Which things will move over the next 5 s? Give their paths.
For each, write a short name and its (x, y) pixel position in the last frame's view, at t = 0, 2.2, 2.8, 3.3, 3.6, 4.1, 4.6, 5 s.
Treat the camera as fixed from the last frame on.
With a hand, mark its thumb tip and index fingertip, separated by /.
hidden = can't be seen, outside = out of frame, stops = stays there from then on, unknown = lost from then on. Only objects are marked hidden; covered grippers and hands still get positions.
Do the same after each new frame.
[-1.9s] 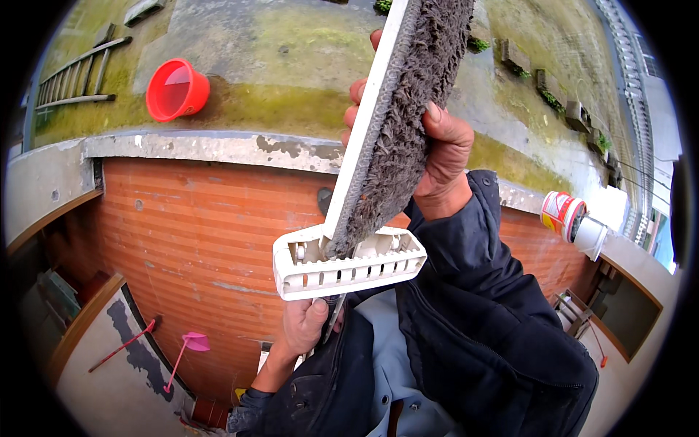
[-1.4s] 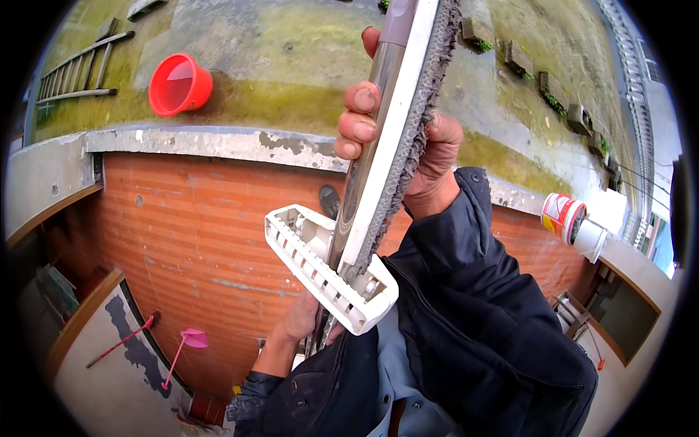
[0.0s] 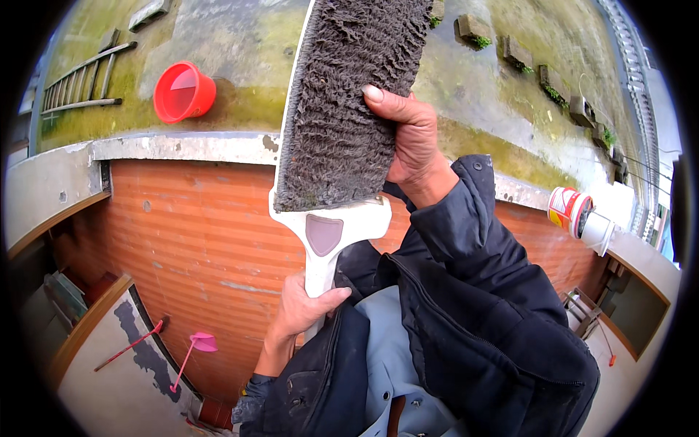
flat mop with white wringer and grey pad: (330, 208) (331, 226) (348, 191) (355, 163) (357, 163) (347, 149) (339, 166) (337, 166)
left hand: (345, 289)/(334, 294) (335, 289)/(327, 281) (341, 293)/(327, 276) (338, 291)/(319, 275) (346, 283)/(328, 268) (329, 275)/(308, 262) (314, 297)/(294, 274) (310, 294)/(293, 275)
right hand: (372, 91)/(335, 68) (387, 118)/(365, 88) (432, 49)/(396, 28) (424, 18)/(396, 1) (410, 35)/(384, 23) (402, 11)/(380, 2) (373, 17)/(357, 16) (373, 19)/(352, 15)

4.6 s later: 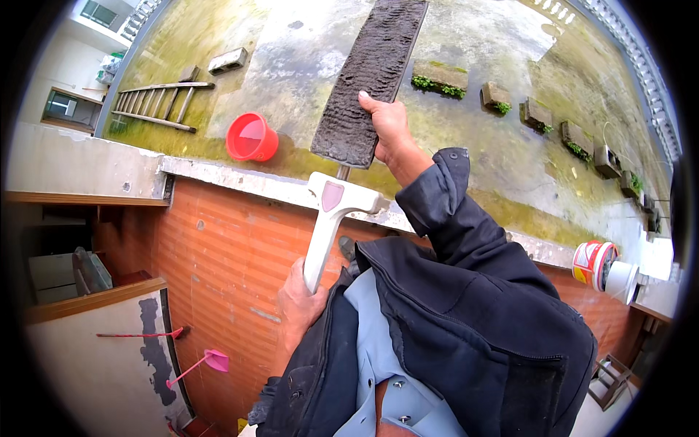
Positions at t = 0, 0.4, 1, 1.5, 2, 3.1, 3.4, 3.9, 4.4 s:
flat mop with white wringer and grey pad: (341, 180) (340, 181) (337, 179) (359, 137) (360, 126) (337, 214) (340, 223) stops
left hand: (316, 282)/(305, 259) (315, 282)/(305, 263) (315, 275)/(324, 278) (318, 237)/(340, 257) (321, 235)/(348, 255) (315, 309)/(320, 291) (317, 314)/(319, 292) (315, 311)/(320, 295) (309, 306)/(323, 304)
right hand: (361, 93)/(356, 92) (359, 94)/(352, 92) (350, 87)/(344, 87) (379, 59)/(368, 61) (388, 46)/(373, 49) (402, 57)/(334, 33) (427, 72)/(343, 28) (429, 70)/(344, 26) (420, 71)/(338, 30)

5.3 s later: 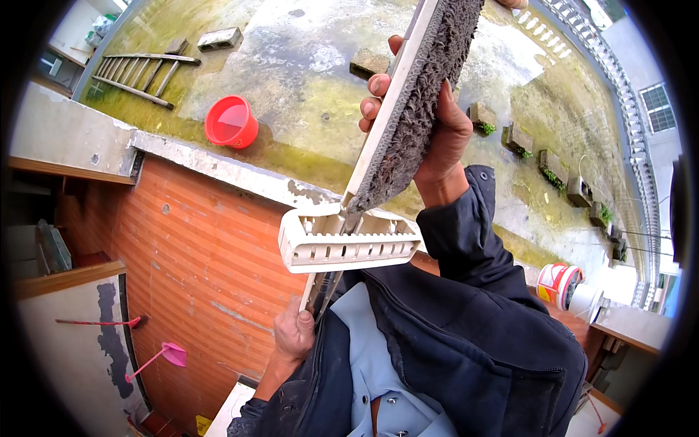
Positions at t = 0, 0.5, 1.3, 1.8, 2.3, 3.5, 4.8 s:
flat mop with white wringer and grey pad: (352, 221) (352, 219) (348, 220) (345, 216) (344, 220) (312, 181) (212, 157)
left hand: (307, 311)/(312, 305) (317, 307)/(313, 302) (339, 292)/(322, 286) (310, 299)/(323, 288) (324, 285)/(327, 290) (286, 242)/(316, 268) (202, 306)/(205, 313)
right hand: (447, 82)/(392, 53) (450, 80)/(395, 51) (441, 88)/(374, 51) (419, 81)/(363, 54) (411, 83)/(362, 64) (343, 117)/(315, 111) (209, 186)/(213, 199)

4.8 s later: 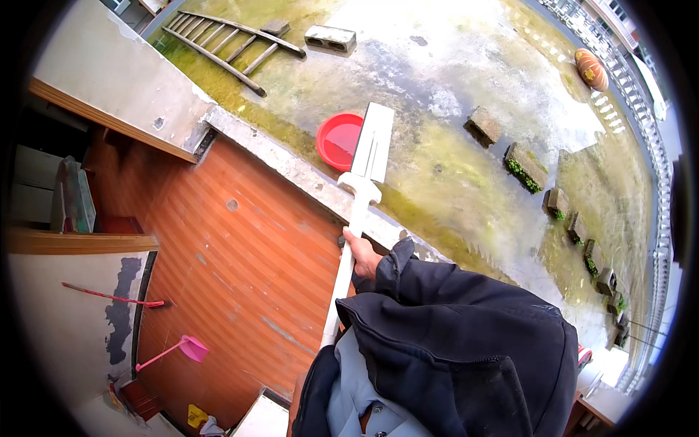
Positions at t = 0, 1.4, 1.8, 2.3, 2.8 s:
flat mop with white wringer and grey pad: (358, 197) (292, 197) (289, 191) (295, 179) (277, 182)
left hand: (317, 360)/(311, 362) (213, 339)/(200, 329) (193, 356)/(180, 343) (174, 342)/(161, 335) (149, 360)/(142, 359)
right hand: (344, 228)/(343, 242) (268, 238)/(269, 248) (272, 230)/(271, 238) (264, 227)/(265, 234) (250, 232)/(250, 242)

